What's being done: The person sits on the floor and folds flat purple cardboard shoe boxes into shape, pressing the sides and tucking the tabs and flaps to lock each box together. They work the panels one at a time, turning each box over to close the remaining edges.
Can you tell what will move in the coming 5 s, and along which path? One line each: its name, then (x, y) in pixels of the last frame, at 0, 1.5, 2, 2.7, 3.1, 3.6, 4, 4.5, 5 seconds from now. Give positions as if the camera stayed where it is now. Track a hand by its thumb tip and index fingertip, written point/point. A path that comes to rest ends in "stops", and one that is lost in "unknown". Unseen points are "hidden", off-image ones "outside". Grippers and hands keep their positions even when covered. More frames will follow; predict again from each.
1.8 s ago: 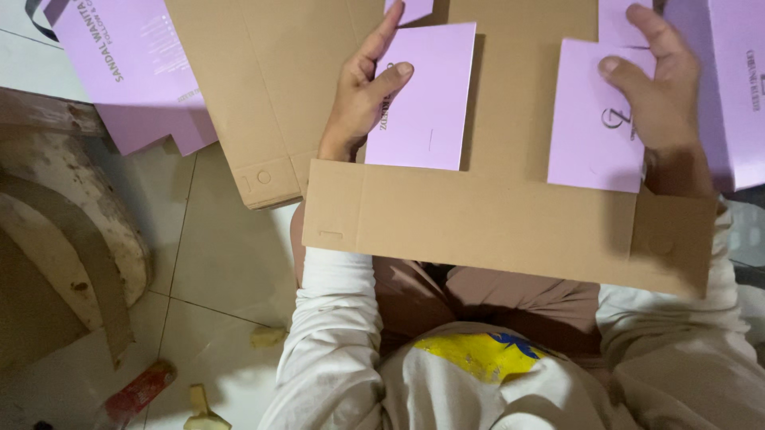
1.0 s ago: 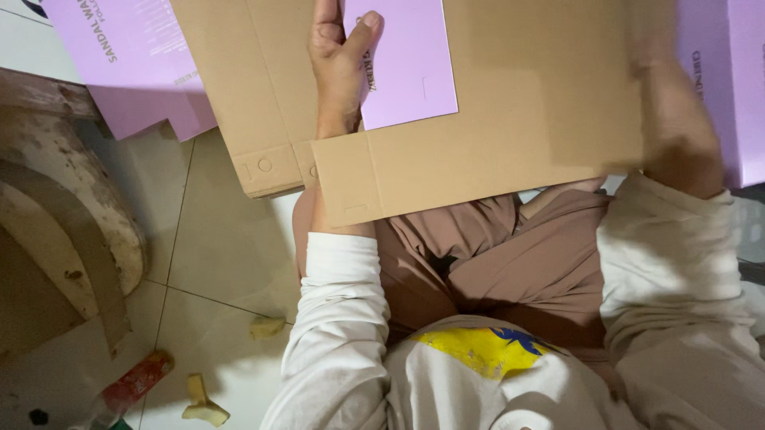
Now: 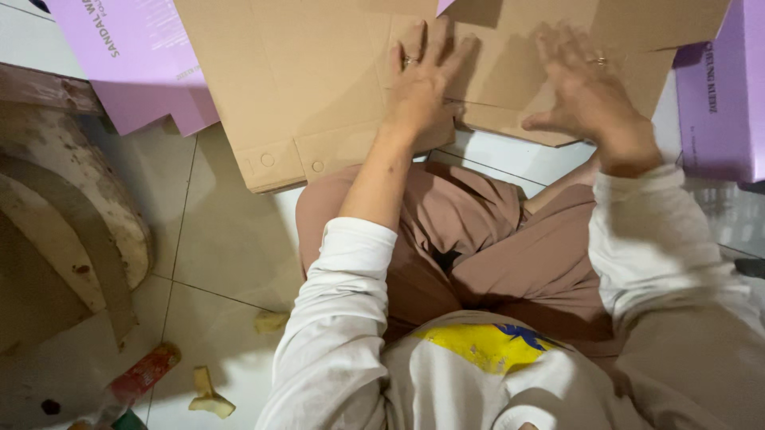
purple cardboard shoe box with brown inside: (556, 30) outside (539, 19) (501, 11) (494, 6) (494, 6) (495, 3) (510, 11) (509, 20)
left hand: (454, 110)/(468, 43) outside (385, 2)/outside (364, 34)/outside (366, 24)/outside (358, 34)/outside (382, 13)/outside (500, 107)/(484, 55) (506, 93)/(460, 74)
right hand: (530, 126)/(547, 34) (534, 70)/(525, 36) (543, 53)/(534, 50) (583, 47)/(594, 47) (562, 15)/outside (549, 15)/outside (581, 73)/(589, 50) (533, 66)/(529, 48) (587, 28)/(596, 3)

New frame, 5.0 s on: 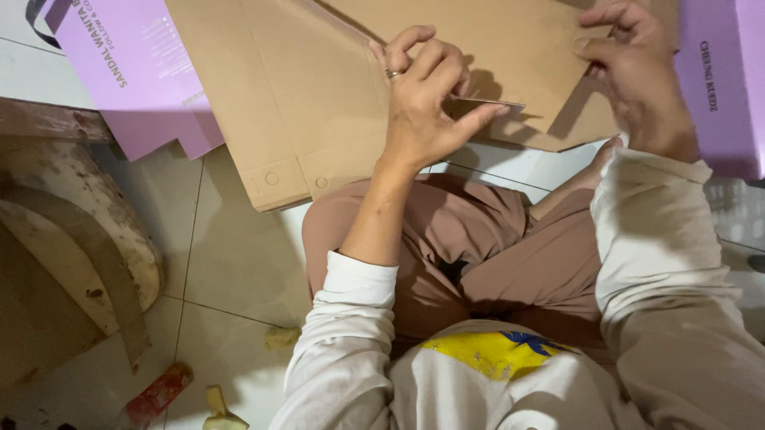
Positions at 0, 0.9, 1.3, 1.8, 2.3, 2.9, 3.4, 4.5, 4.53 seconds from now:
left hand: (503, 111)/(457, 96) (468, 64)/(442, 85) (484, 89)/(465, 77) (471, 90)/(461, 86) (463, 84)/(463, 85) (462, 68)/(456, 74) (472, 68)/(461, 75) (475, 73)/(470, 69) (477, 72)/(469, 69)
right hand: (578, 44)/(585, 21) (611, 34)/outside (522, 60)/(544, 26) (501, 84)/(499, 93) (483, 85)/(476, 96) (496, 98)/(484, 105) (486, 83)/(484, 96) (485, 96)/(485, 99) (486, 96)/(486, 99)

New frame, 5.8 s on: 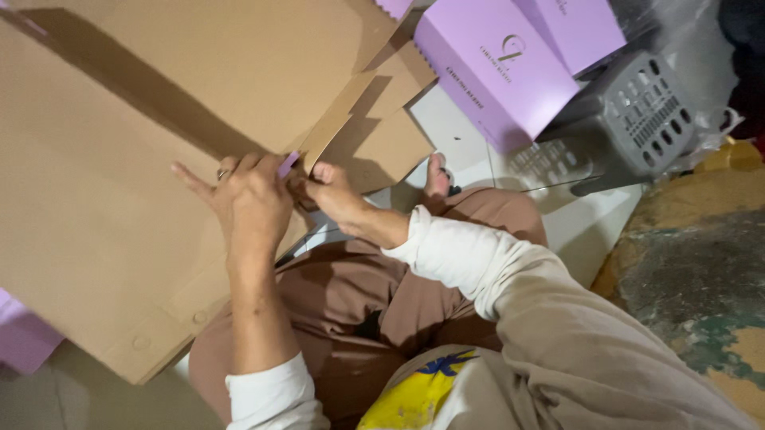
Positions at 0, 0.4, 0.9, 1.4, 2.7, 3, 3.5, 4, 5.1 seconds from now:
purple cardboard shoe box with brown inside: (239, 60) (257, 81) (300, 115) (301, 121) (320, 134) (321, 135) (316, 136) (316, 131) (305, 134)
left hand: (275, 171)/(281, 176) (290, 174)/(287, 160) (292, 167)/(296, 158) (290, 173)/(291, 151) (346, 203)/(333, 191) (335, 200)/(334, 197) (324, 195)/(326, 193) (327, 193)/(327, 193) (304, 195)/(303, 192)
right hand: (297, 179)/(290, 180) (300, 174)/(292, 172) (314, 169)/(304, 163) (307, 164)/(304, 159) (356, 178)/(355, 175) (348, 185)/(353, 179) (334, 180)/(335, 175) (338, 183)/(335, 179) (326, 181)/(318, 173)

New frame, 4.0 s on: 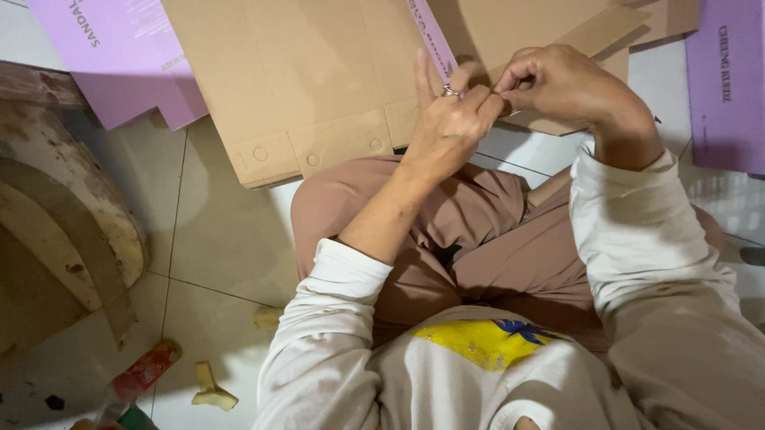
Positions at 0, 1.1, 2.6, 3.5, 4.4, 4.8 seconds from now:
purple cardboard shoe box with brown inside: (526, 24) (516, 21) outside outside outside outside
left hand: (493, 105)/(493, 105) (468, 95)/(469, 91) (416, 56)/(430, 43) (417, 33)/(415, 35) (458, 46)/(463, 42) (453, 30)/(456, 39)
right hand: (506, 100)/(504, 94) (500, 90)/(499, 78) (545, 31)/outside (538, 31)/(537, 29) (517, 39)/(515, 36) (534, 19)/(547, 12)

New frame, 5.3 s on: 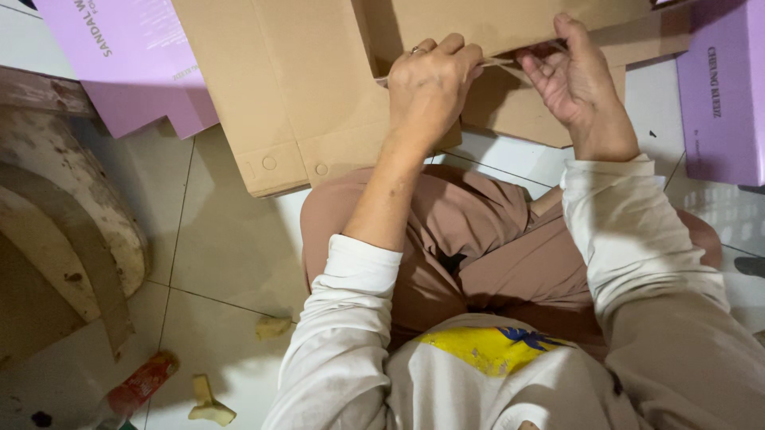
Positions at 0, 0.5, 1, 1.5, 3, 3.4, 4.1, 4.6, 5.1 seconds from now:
purple cardboard shoe box with brown inside: (490, 18) (502, 18) (508, 17) (499, 26) (490, 30) (482, 35) (467, 45) (468, 45) (457, 44)
left hand: (476, 66)/(470, 63) (480, 72)/(493, 47) (500, 59)/(474, 49) (480, 56)/(475, 42) (480, 71)/(478, 54) (489, 69)/(480, 53) (478, 65)/(474, 50) (477, 73)/(471, 61) (477, 70)/(470, 57)
right hand: (565, 12)/(546, 22) (531, 42)/(572, 4) (509, 57)/(544, 20) (516, 66)/(502, 77) (507, 79)/(502, 84) (510, 82)/(504, 81) (511, 81)/(506, 75) (505, 78)/(498, 79) (507, 75)/(508, 59)

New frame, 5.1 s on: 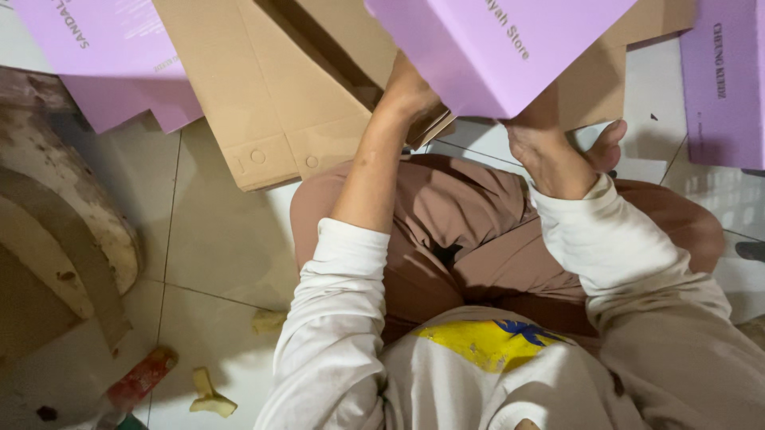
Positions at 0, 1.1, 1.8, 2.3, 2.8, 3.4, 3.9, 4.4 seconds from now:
purple cardboard shoe box with brown inside: (448, 30) (429, 29) outside outside outside (295, 26) (279, 53) (288, 28)
left hand: (469, 56)/(462, 43) (456, 68)/(450, 51) (407, 65)/(406, 54) (427, 68)/(430, 61) (425, 56)/(419, 49) (385, 27)/(382, 20) (398, 42)/(397, 36) (407, 38)/(405, 32)
right hand: (500, 60)/(501, 44) (493, 61)/(491, 49) (458, 66)/(459, 81) (447, 63)/(444, 78) (449, 65)/(447, 71) (441, 71)/(439, 78) (435, 86)/(443, 93) (451, 86)/(460, 69)

